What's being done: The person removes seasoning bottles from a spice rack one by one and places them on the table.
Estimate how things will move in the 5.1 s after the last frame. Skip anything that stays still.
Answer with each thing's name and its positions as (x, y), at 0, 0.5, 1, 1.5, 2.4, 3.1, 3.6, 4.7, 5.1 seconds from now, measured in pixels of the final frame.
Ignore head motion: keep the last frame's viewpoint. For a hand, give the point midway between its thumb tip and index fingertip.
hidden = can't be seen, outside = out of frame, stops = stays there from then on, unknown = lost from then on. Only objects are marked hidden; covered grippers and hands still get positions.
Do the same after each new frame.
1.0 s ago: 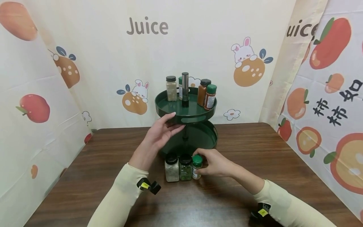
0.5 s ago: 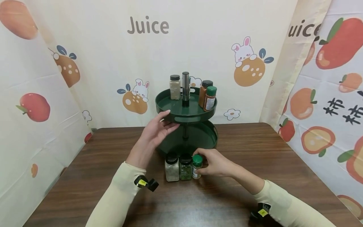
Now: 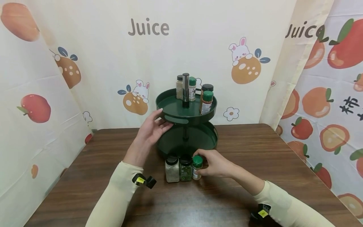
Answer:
left hand: (162, 109) (171, 112) (166, 111) (161, 108) (171, 114) (160, 109) stops
right hand: (195, 169) (194, 169) (195, 168) (194, 169) (194, 169) (194, 169) (194, 169) (198, 156) (202, 148)

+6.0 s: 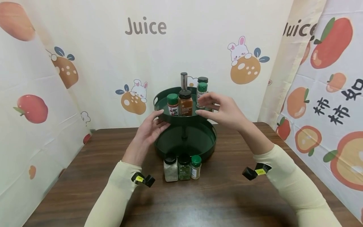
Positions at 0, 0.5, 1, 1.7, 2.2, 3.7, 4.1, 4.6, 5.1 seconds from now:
black-capped jar of orange spice: (185, 103) (185, 103) (186, 104) (186, 104) (186, 104) (188, 99) (191, 97) (196, 99) (202, 106)
right hand: (199, 107) (189, 100) (183, 99) (181, 104) (181, 103) (183, 98) (187, 95) (193, 99) (200, 105)

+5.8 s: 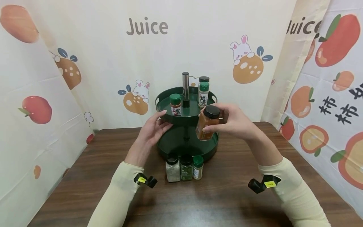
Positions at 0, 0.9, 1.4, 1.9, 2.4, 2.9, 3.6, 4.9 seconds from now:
black-capped jar of orange spice: (208, 123) (210, 135) (211, 143) (211, 150) (211, 154) (210, 159) (210, 162) (210, 163)
right hand: (204, 123) (206, 135) (207, 143) (207, 150) (207, 155) (206, 160) (206, 163) (205, 164)

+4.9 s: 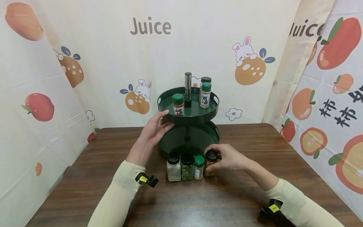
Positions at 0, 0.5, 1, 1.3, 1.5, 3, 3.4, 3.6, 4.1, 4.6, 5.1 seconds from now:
right hand: (206, 164) (209, 157) (213, 152) (213, 148) (212, 146) (198, 107) (192, 102) (189, 102) (183, 101) (178, 102) (176, 102)

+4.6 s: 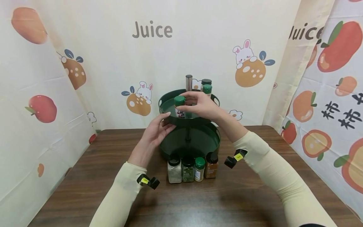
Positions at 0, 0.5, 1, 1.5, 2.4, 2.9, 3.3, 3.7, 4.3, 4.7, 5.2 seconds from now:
green-capped seasoning bottle with red and white label: (180, 107) (180, 107) (179, 107) (179, 107) (183, 102) (180, 113) (182, 132) (181, 144) (177, 161) (174, 175) (172, 186)
right hand: (178, 103) (176, 104) (175, 105) (175, 103) (179, 95) (176, 108) (177, 126) (178, 140) (172, 159) (169, 175) (168, 187)

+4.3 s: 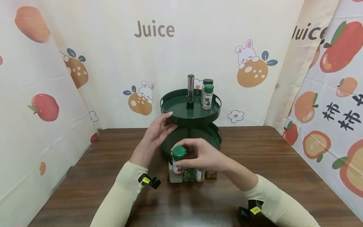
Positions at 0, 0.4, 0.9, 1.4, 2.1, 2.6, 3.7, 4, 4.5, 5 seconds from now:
green-capped seasoning bottle with red and white label: (179, 160) (175, 174) (174, 185) stops
left hand: (170, 111) (170, 112) (171, 112) (170, 111) (176, 114) (175, 114) (179, 114) (177, 113) (176, 113) (182, 113)
right hand: (174, 159) (171, 174) (170, 186) stops

